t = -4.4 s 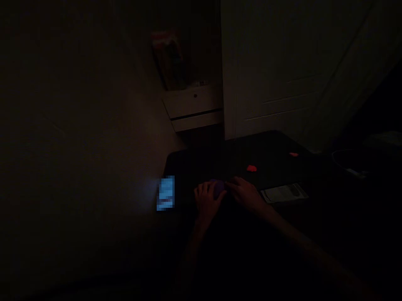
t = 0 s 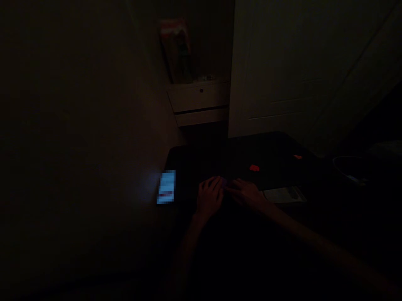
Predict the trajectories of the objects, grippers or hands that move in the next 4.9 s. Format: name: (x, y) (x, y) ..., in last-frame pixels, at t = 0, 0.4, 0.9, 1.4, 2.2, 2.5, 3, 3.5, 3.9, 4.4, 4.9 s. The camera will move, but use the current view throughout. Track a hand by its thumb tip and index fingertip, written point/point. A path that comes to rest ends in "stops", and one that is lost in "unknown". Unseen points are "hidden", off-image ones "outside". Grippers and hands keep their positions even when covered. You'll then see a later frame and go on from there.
left hand: (222, 189)/(224, 180) (222, 190)/(224, 180) (222, 189)/(224, 180) (223, 187)/(222, 178) (222, 187)/(223, 181) (220, 186)/(222, 183) (222, 187)/(222, 184) (221, 186)/(220, 181) (223, 188)/(213, 172) (222, 187)/(215, 170) (218, 186)/(218, 175)

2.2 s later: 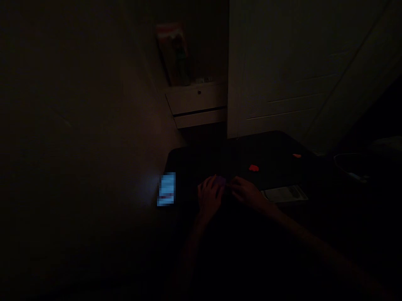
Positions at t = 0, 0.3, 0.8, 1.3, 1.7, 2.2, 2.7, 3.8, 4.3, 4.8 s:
left hand: (222, 188)/(223, 182) (220, 188)/(222, 184) (222, 188)/(222, 185) (222, 187)/(220, 182) (223, 189)/(213, 173) (222, 188)/(215, 171) (218, 187)/(218, 176) (216, 198)/(219, 190) (212, 197)/(215, 188) (216, 198)/(213, 186)
right hand: (233, 191)/(224, 187) (233, 193)/(223, 187) (232, 192)/(223, 187) (231, 192)/(223, 189) (232, 191)/(225, 189) (230, 187)/(221, 183) (231, 191)/(221, 186) (227, 193)/(215, 189) stops

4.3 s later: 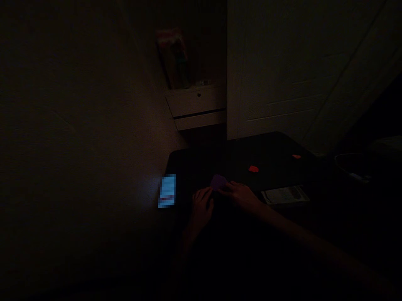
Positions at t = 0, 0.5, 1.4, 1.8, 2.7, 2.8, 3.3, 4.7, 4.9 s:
left hand: (211, 198)/(214, 189) (215, 198)/(213, 187) (216, 199)/(212, 185) (214, 201)/(212, 186) (213, 200)/(213, 185) (214, 201)/(215, 186) (213, 201)/(215, 187) (219, 198)/(212, 181) (224, 198)/(215, 179)
right hand: (229, 196)/(217, 190) (229, 196)/(216, 188) (220, 190)/(210, 183) (218, 189)/(210, 184) (226, 192)/(215, 184) (226, 192)/(216, 184) (226, 191)/(217, 184) (225, 188)/(213, 183) (231, 183)/(222, 176)

